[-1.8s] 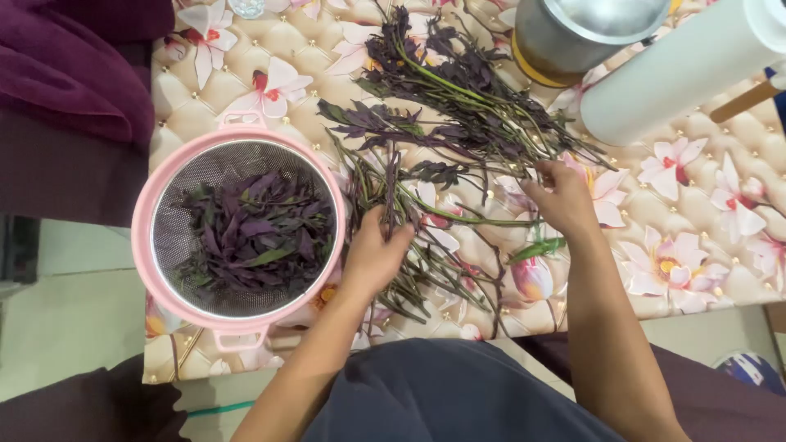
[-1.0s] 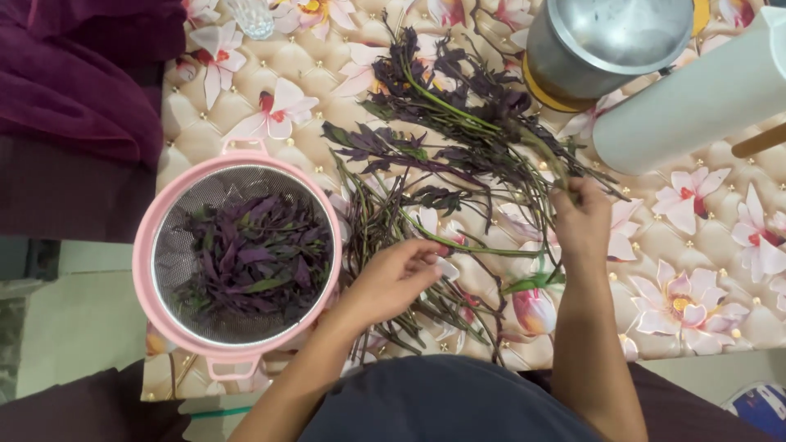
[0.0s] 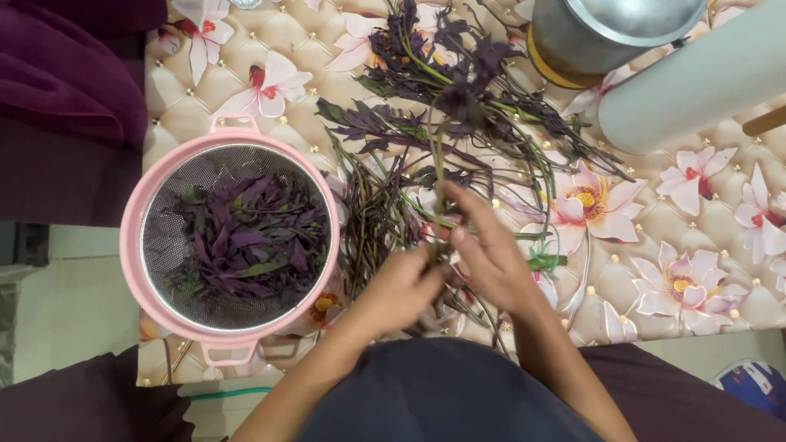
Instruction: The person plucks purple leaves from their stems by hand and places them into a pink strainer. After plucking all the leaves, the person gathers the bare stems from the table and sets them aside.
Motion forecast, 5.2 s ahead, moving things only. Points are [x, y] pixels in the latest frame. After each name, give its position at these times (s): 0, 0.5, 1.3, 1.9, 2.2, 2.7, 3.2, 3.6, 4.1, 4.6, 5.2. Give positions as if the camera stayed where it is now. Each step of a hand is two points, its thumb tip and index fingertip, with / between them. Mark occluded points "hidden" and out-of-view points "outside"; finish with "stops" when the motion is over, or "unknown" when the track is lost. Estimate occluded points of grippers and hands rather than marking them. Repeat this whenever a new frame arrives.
long green stem with purple leaves: [441, 178] [386, 189] [347, 187] [370, 193] [371, 190] [349, 196] [379, 183] [374, 191] [372, 196] [365, 189] [360, 198]
left hand: [444, 269]/[451, 256] [392, 238]/[412, 224] [359, 238]/[357, 224] [380, 245]/[380, 234] [380, 240]/[380, 227] [355, 236]/[356, 223] [392, 239]/[388, 219] [384, 247]/[382, 225] [382, 246]/[383, 229] [381, 236]/[383, 216] [375, 254]/[375, 239]
right hand: [456, 231]/[450, 188] [434, 232]/[422, 212] [478, 208]/[473, 203] [542, 166]/[536, 172] [458, 195]/[444, 186] [436, 231]/[437, 231] [495, 178]/[497, 192] [437, 215]/[437, 205] [412, 261]/[415, 255] [417, 241]/[420, 252] [388, 252]/[397, 252]

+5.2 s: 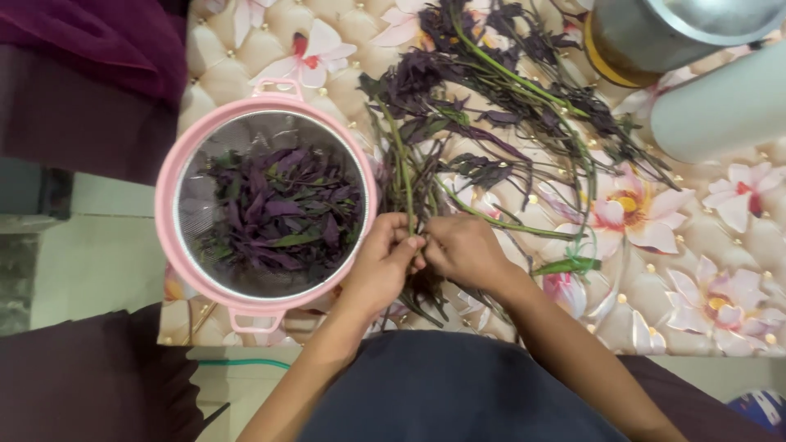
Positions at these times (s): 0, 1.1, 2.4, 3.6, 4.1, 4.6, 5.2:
pink mesh strainer: [267, 205] [267, 205] [267, 205] [267, 205] [267, 205] [267, 205] [236, 212]
long green stem with purple leaves: [407, 182] [386, 187] [425, 226] [266, 218] [191, 204] [105, 221] [132, 225]
left hand: [415, 240]/[416, 225] [378, 230]/[379, 260] [412, 279]/[423, 294] [249, 279]/[273, 299] [187, 265]/[220, 285] [116, 274]/[155, 288] [140, 285]/[185, 296]
right hand: [429, 239]/[437, 240] [430, 215]/[424, 199] [529, 203]/[523, 202] [317, 241]/[312, 231] [371, 153]/[359, 163] [259, 228]/[247, 178] [144, 295]/[114, 273]

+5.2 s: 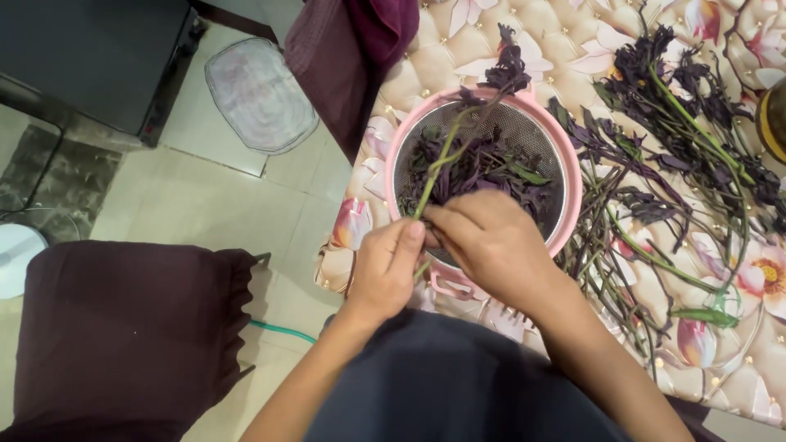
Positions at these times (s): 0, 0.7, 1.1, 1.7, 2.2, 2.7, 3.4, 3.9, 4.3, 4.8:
long green stem with purple leaves: [436, 169] [470, 168] [460, 175] [383, 162] [447, 181] [372, 190] [424, 173] [449, 176] [413, 175] [422, 192]
left hand: [416, 224]/[427, 246] [438, 232]/[423, 207] [432, 209]/[439, 222] [390, 216]/[392, 223] [440, 237]/[437, 240] [373, 230]/[373, 236] [405, 234]/[407, 246] [423, 227]/[427, 239] [390, 215]/[399, 235] [406, 233]/[410, 246]
right hand: [431, 235]/[426, 207] [464, 205]/[462, 192] [450, 225]/[453, 210] [509, 230]/[507, 226] [535, 202]/[533, 205] [584, 170]/[571, 170] [452, 232]/[444, 215] [476, 209]/[475, 208] [516, 174]/[512, 163] [447, 209]/[448, 197]

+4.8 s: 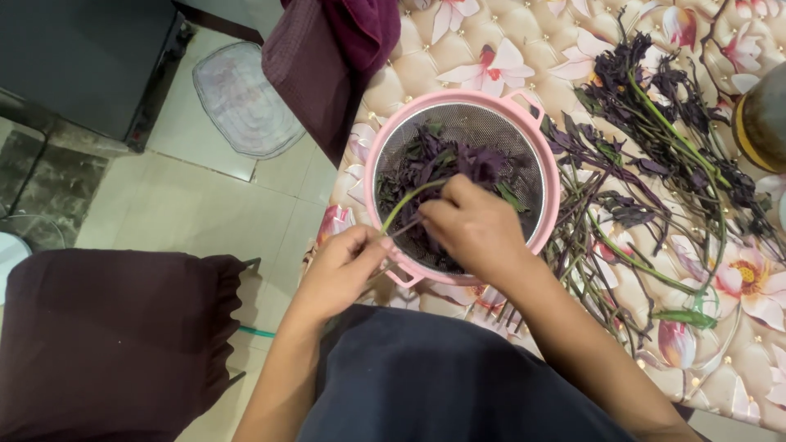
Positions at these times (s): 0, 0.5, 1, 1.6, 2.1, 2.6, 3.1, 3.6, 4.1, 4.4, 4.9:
long green stem with purple leaves: [400, 204] [351, 185] [373, 188] [402, 203] [438, 197] [346, 188] [376, 195] [397, 218] [391, 211] [393, 220] [406, 225]
left hand: [385, 245]/[390, 258] [345, 211]/[349, 222] [360, 218]/[361, 229] [391, 223]/[387, 237] [427, 218]/[423, 232] [341, 210]/[338, 219] [367, 218]/[361, 221] [371, 224]/[382, 247] [363, 213]/[367, 238] [373, 219]/[371, 244] [409, 234]/[401, 219]
right hand: [426, 221]/[426, 209] [444, 232]/[442, 224] [529, 191]/[521, 193] [420, 230]/[419, 215] [462, 213]/[454, 219] [603, 191]/[589, 188] [492, 215]/[496, 199] [454, 221]/[453, 206] [473, 223]/[479, 215] [469, 234]/[473, 231] [460, 235]/[465, 229]

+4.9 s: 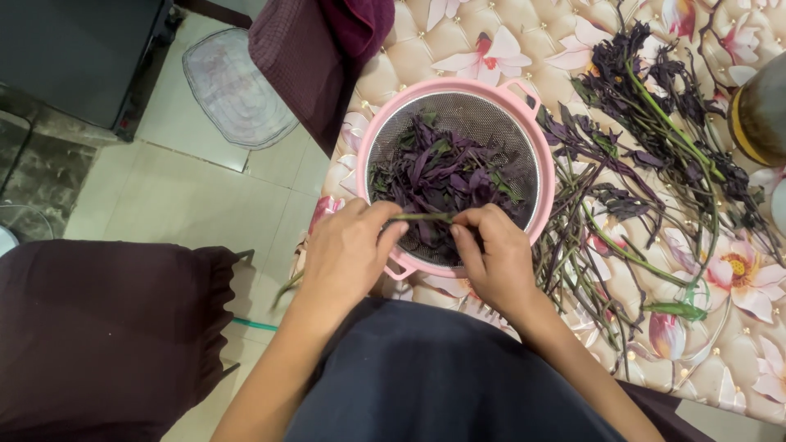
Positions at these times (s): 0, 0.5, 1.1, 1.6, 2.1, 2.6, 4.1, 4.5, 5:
long green stem with purple leaves: [399, 217] [399, 219] [390, 230] [398, 240] [419, 238] [402, 230] [380, 244] [385, 253] [389, 255]
left hand: [403, 226]/[394, 211] [395, 218]/[385, 216] [386, 227]/[381, 236] [401, 240]/[397, 248] [428, 232]/[421, 250] [404, 233]/[398, 240] [369, 252]/[367, 247] [372, 264]/[367, 259] [379, 262]/[376, 261]
right hand: [455, 227]/[459, 221] [458, 242]/[460, 232] [515, 203]/[514, 201] [428, 257]/[414, 228] [439, 235]/[445, 227] [591, 173]/[583, 175] [548, 171]/[539, 166] [474, 222]/[467, 208] [469, 241]/[466, 232]

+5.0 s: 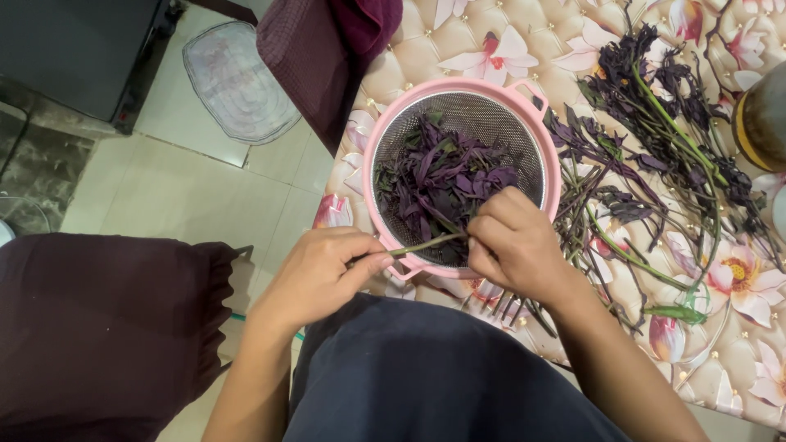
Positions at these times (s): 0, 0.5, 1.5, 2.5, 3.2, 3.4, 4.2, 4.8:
long green stem with purple leaves: [395, 252] [380, 237] [517, 180] [612, 216] hidden hidden hidden hidden
purple-stemmed leafy sprig: [610, 155] [610, 155] [610, 155] [599, 157] [762, 159] [709, 179] [639, 211] [605, 219]
left hand: [385, 259]/[382, 258] [368, 248]/[368, 244] [517, 162]/[524, 171] [594, 233]/[590, 224] [675, 229]/[662, 211] [690, 232]/[675, 201] [602, 225]/[608, 241] [571, 230]/[582, 245]
right hand: [476, 239]/[473, 230] [559, 161]/[553, 170] [503, 290]/[493, 273] [641, 198]/[640, 189] [728, 193]/[741, 188] [662, 217]/[678, 212] [661, 223]/[688, 213] [631, 232]/[653, 217]

